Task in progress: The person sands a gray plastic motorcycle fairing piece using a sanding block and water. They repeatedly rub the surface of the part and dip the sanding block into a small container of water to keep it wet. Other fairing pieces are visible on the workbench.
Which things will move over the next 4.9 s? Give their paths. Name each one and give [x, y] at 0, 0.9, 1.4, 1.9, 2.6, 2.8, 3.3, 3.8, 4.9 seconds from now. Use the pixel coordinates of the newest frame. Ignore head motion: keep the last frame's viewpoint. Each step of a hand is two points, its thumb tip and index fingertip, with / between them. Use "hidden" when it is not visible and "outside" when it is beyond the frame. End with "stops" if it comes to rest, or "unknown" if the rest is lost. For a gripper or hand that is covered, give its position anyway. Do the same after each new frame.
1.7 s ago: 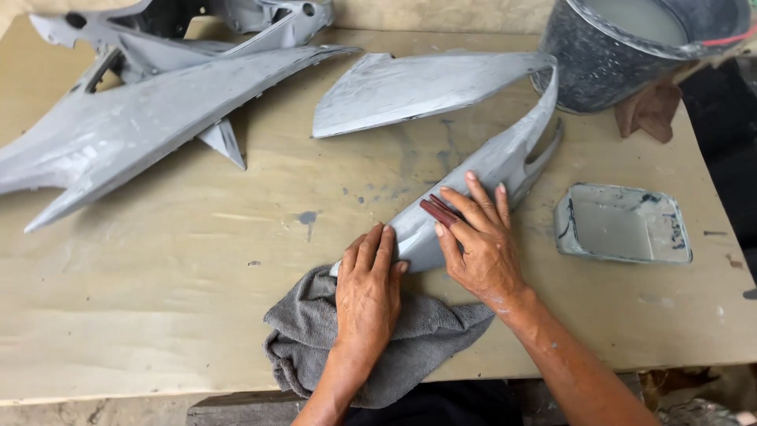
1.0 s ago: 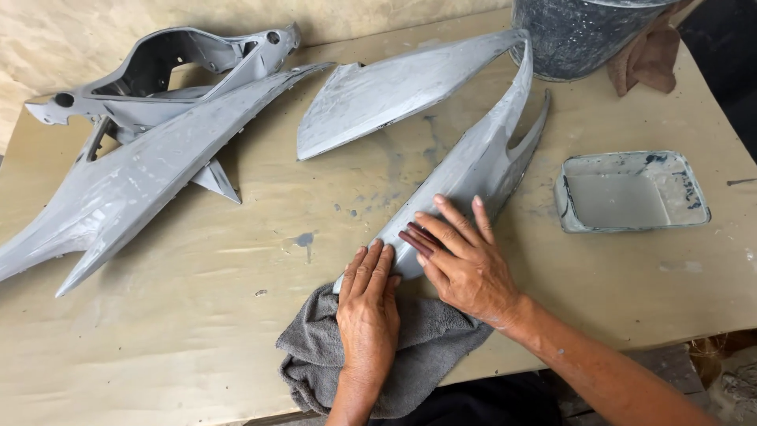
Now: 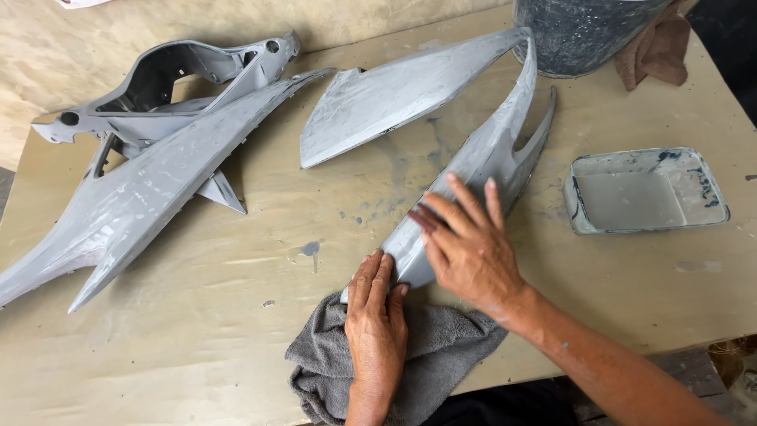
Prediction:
dark red sanding block: [427, 219] [415, 228] [428, 208] [439, 199] [421, 243] [441, 218] [430, 238] [422, 255] [426, 235]
right hand: [427, 235]/[425, 223] [418, 240]/[411, 229] [434, 220]/[427, 215] [445, 216]/[445, 216] [425, 257]/[421, 249] [441, 232]/[440, 221] [431, 252]/[434, 253] [427, 271]/[417, 253] [430, 247]/[432, 243]

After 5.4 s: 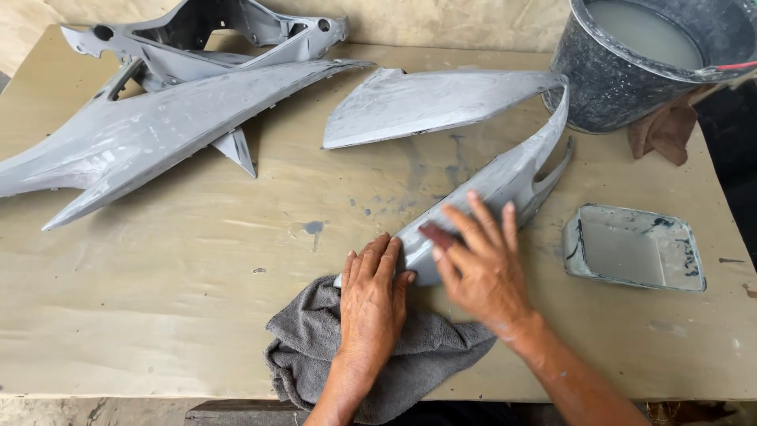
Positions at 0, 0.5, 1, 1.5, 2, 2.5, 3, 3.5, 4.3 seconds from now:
dark red sanding block: [438, 234] [441, 219] [461, 192] [475, 183] [455, 196] [440, 204] [472, 172] [494, 150] [498, 153]
right hand: [440, 248]/[442, 249] [443, 232]/[443, 227] [461, 208]/[467, 211] [476, 200]/[483, 213] [454, 208]/[456, 206] [444, 218]/[443, 215] [477, 179]/[482, 185] [499, 155]/[500, 159] [503, 163]/[505, 177]

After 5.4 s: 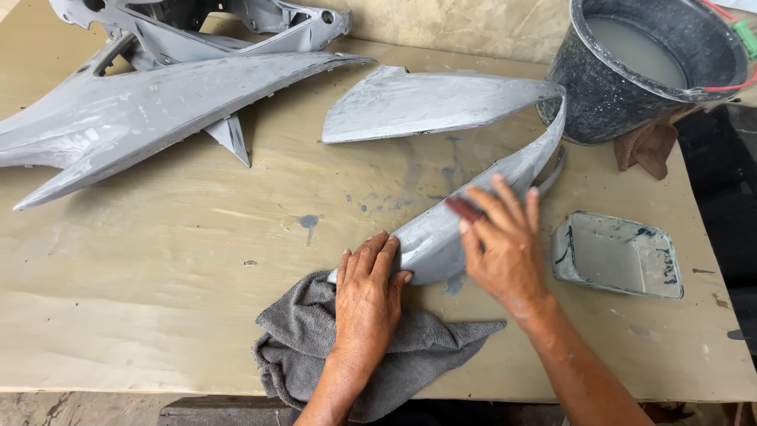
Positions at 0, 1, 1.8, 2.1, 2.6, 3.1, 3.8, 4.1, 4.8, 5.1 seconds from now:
dark red sanding block: [464, 209] [447, 233] [504, 217] [614, 212] hidden hidden [641, 216] [462, 225] [444, 230] [411, 255]
gray V-shaped fairing piece: [475, 204] [476, 203] [460, 195] [476, 207] [476, 207] [476, 207] [476, 207] [475, 199] [484, 200] [482, 199]
left hand: [407, 276]/[393, 240] [407, 275]/[393, 240] [409, 276]/[396, 238] [534, 299]/[551, 253] [606, 265]/[596, 264] [616, 256]/[606, 253] [594, 240]/[584, 216] [399, 275]/[381, 243] [394, 287]/[374, 241] [391, 287]/[372, 241]
right hand: [466, 222]/[461, 217] [445, 248]/[443, 241] [504, 232]/[498, 216] [607, 220]/[616, 244] [637, 283]/[628, 282] [632, 275]/[632, 273] [642, 223]/[642, 242] [462, 244]/[453, 227] [444, 241]/[444, 227] [410, 267]/[409, 255]

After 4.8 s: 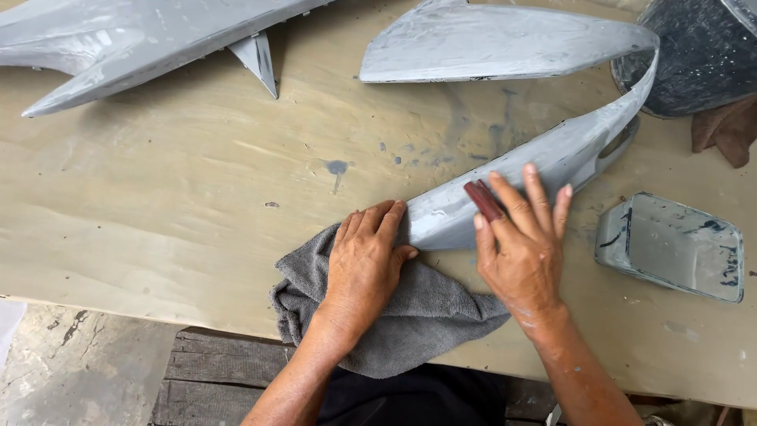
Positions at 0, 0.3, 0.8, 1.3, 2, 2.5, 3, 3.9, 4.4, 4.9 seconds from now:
dark red sanding block: [484, 201] [441, 224] [458, 212] [465, 211] [420, 238] [424, 237] [432, 233] [438, 228] [411, 234] [398, 227]
left hand: [417, 256]/[402, 203] [415, 255]/[400, 202] [416, 257]/[392, 199] [403, 256]/[388, 202] [397, 255]/[383, 209] [392, 254]/[381, 209] [394, 253]/[380, 211] [391, 252]/[378, 209] stops
right hand: [482, 213]/[484, 197] [438, 237]/[439, 224] [457, 223]/[457, 211] [465, 224]/[464, 210] [421, 249]/[419, 233] [424, 251]/[423, 235] [433, 247]/[429, 226] [434, 243]/[430, 220] [411, 251]/[408, 233] [396, 244]/[391, 223]

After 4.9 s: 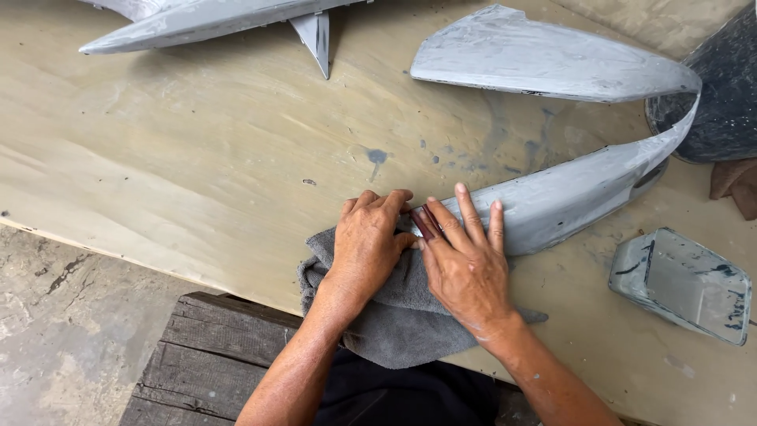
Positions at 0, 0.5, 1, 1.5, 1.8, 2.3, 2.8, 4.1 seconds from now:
dark red sanding block: [427, 224] [428, 220] [454, 206] [465, 198] [427, 213] [450, 206] [472, 209] [484, 220]
right hand: [423, 240]/[420, 219] [428, 233]/[432, 236] [457, 221]/[456, 213] [467, 214]/[467, 201] [430, 225]/[431, 218] [452, 221]/[449, 211] [472, 224]/[471, 215] [479, 234]/[480, 227]

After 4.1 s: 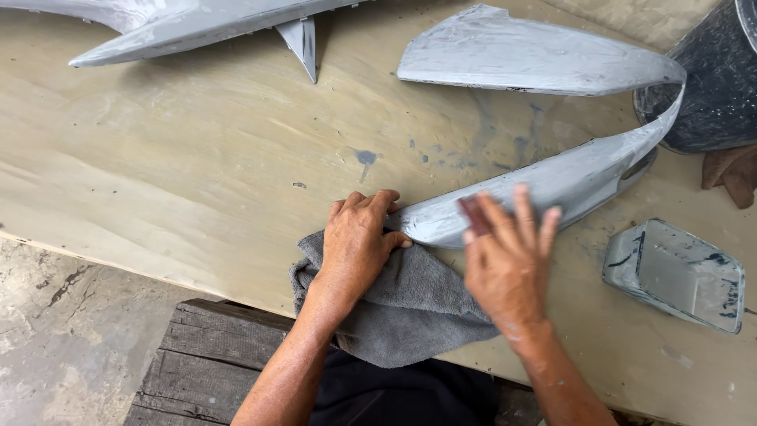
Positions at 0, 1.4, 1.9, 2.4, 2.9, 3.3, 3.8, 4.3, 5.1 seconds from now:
dark red sanding block: [474, 215] [482, 212] [488, 199] [470, 205] [446, 209] [453, 204] [453, 204] [425, 217] [459, 218]
gray V-shaped fairing piece: [539, 186] [554, 181] stops
left hand: [405, 245]/[396, 197] [428, 255]/[409, 195] [429, 258]/[406, 188] [429, 258]/[405, 187] [428, 256]/[405, 187] [427, 257]/[402, 184] [428, 257]/[402, 185] [420, 251]/[399, 185] [428, 258]/[402, 186]
right hand: [470, 230]/[471, 222] [479, 228]/[479, 213] [485, 214]/[486, 202] [467, 219]/[467, 202] [442, 223]/[441, 206] [449, 216]/[450, 208] [450, 220]/[447, 204] [423, 232]/[422, 217] [461, 233]/[457, 214]

